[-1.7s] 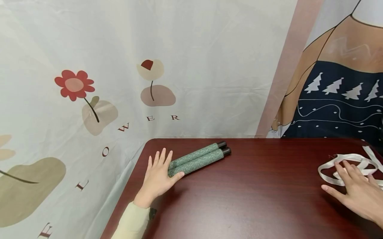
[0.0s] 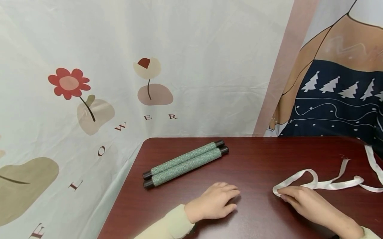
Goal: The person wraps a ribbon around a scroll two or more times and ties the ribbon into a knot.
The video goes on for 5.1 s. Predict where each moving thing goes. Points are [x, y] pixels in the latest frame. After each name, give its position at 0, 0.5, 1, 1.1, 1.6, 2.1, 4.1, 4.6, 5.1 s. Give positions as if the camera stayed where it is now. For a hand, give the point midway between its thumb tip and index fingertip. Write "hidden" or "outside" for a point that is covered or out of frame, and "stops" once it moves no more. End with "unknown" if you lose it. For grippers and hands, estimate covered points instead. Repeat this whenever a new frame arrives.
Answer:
white satin ribbon: [326, 185] [302, 190] [294, 197] [296, 196] [287, 206] [286, 197] [278, 193] stops
left hand: [234, 200] [255, 210] [236, 211] [232, 210] [221, 206] [207, 204] [163, 197] [165, 198] [178, 197]
right hand: [274, 197] [260, 213] [263, 217] [267, 217] [292, 210] [308, 203] unknown

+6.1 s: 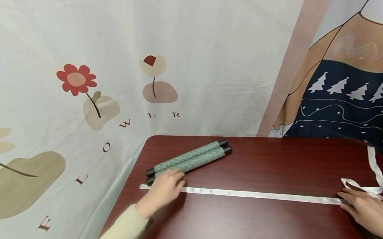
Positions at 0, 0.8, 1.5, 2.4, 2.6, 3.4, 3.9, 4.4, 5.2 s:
green rolled scroll: [189, 162] [189, 162] [193, 160] [192, 146] [193, 147] [212, 170] [232, 186] [236, 190] [241, 191]
left hand: [178, 180] [185, 161] [186, 160] [184, 149] [187, 151] [209, 161] [227, 180] [231, 185] [233, 189]

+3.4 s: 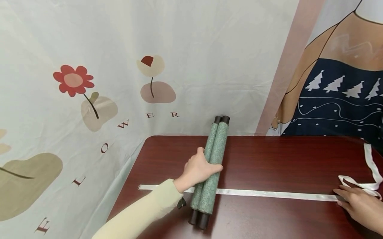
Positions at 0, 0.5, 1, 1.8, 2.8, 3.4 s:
green rolled scroll: [211, 169] [231, 185] [235, 189] [240, 190] stops
left hand: [208, 160] [226, 179] [229, 184] [232, 188] [231, 192] [219, 194]

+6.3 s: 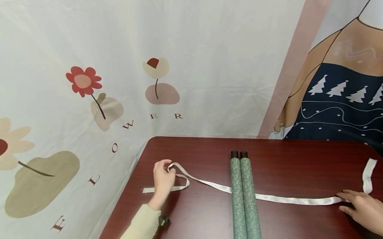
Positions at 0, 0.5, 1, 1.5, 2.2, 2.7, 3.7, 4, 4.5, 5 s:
white satin ribbon: [263, 197] [264, 198] [263, 198] [261, 196] [259, 196] [258, 189] [248, 178] [247, 178] [249, 179] [251, 180]
left hand: [167, 166] [198, 180] [206, 189] [206, 187] [220, 174] [234, 174] [249, 183] [246, 184] [244, 182] [242, 181]

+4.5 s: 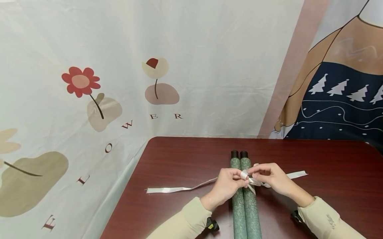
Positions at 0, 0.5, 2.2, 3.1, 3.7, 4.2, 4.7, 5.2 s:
white satin ribbon: [249, 179] [252, 180] [262, 179] [253, 178] [292, 192] [294, 191] [246, 178] [253, 187]
left hand: [245, 182] [243, 181] [244, 177] [243, 172] [243, 173] [241, 175] [239, 187] [240, 185]
right hand: [246, 175] [260, 185] [342, 175] [255, 182] [241, 178] [243, 175] [241, 179] [242, 182]

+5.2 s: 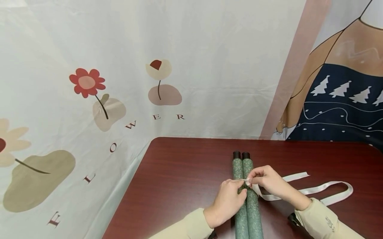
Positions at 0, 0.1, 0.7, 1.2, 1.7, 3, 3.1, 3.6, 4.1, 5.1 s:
left hand: [242, 185] [244, 186] [248, 185] [243, 190] [240, 185] [213, 189] [209, 189] [193, 184] [181, 179] [164, 177]
right hand: [243, 183] [243, 183] [244, 184] [243, 183] [246, 182] [265, 185] [266, 185] [277, 184] [290, 181] [318, 176]

